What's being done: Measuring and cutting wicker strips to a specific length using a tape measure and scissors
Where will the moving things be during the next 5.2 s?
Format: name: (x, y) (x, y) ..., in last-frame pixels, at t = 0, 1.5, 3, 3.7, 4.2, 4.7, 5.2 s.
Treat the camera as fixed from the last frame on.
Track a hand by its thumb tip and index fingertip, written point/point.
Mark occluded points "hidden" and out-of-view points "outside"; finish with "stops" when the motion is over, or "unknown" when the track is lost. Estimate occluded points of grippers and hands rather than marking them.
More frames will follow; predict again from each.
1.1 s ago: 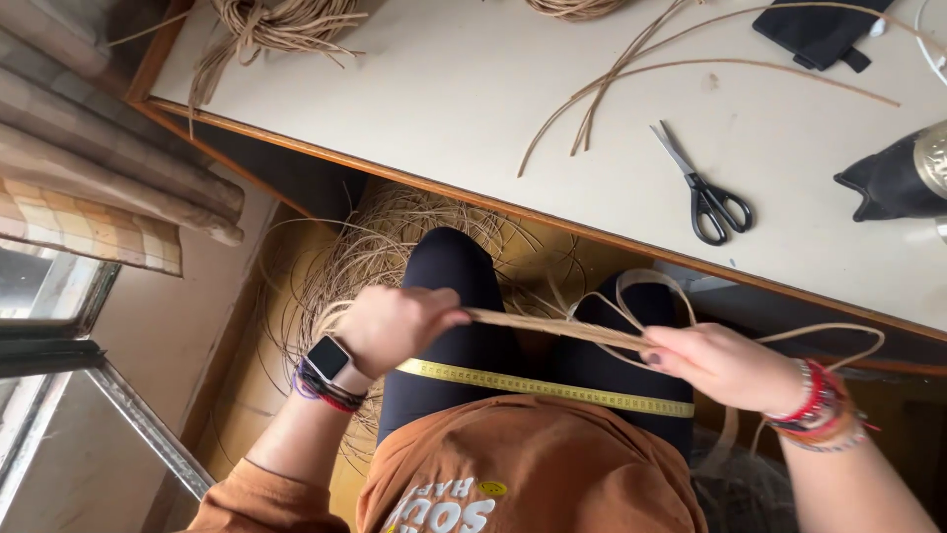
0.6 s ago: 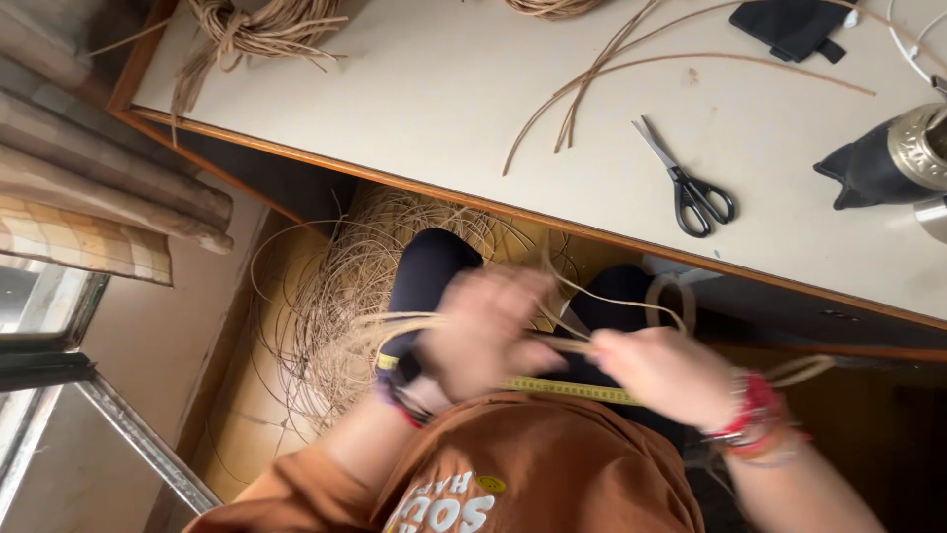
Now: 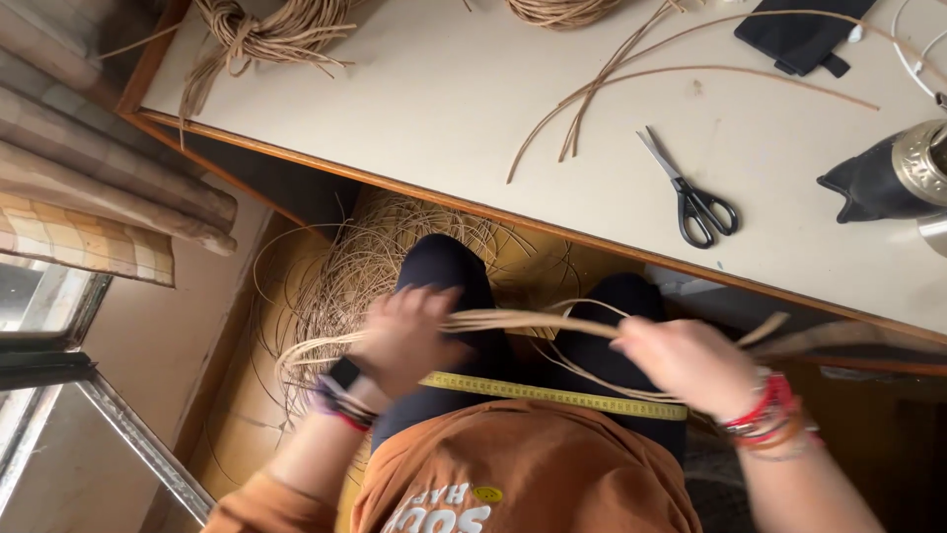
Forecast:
bunch of long wicker strips: (533, 320) (554, 314) (539, 297) (531, 305) (532, 341) (543, 340) (574, 320)
left hand: (463, 351)/(454, 287) (536, 343)/(522, 344) (448, 307)/(427, 309) (510, 344)/(492, 357) (501, 349)/(484, 298) (469, 349)/(462, 338) (521, 342)/(511, 336)
right hand: (628, 347)/(625, 349) (571, 326)/(576, 305) (653, 314)/(638, 302) (514, 370)/(497, 320) (586, 357)/(578, 353) (617, 360)/(625, 363) (642, 340)/(648, 285)

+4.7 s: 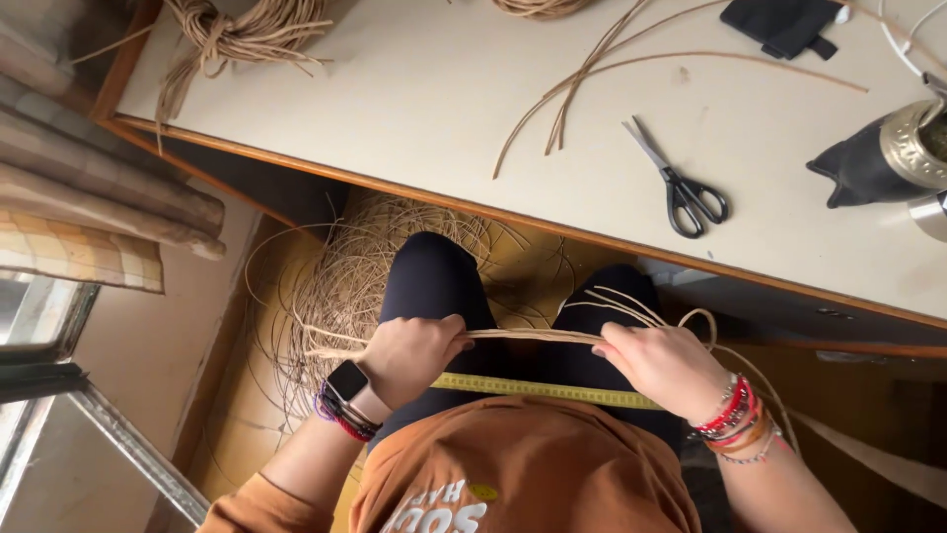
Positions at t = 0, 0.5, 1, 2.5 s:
bunch of long wicker strips: (533, 335) (563, 313) (546, 323) (507, 336)
left hand: (459, 346)/(452, 335) (511, 337)/(501, 332) (511, 343)/(505, 339) (464, 345)/(454, 344)
right hand: (607, 351)/(615, 355) (631, 330)/(635, 275) (561, 339)/(562, 318) (554, 350)/(547, 334)

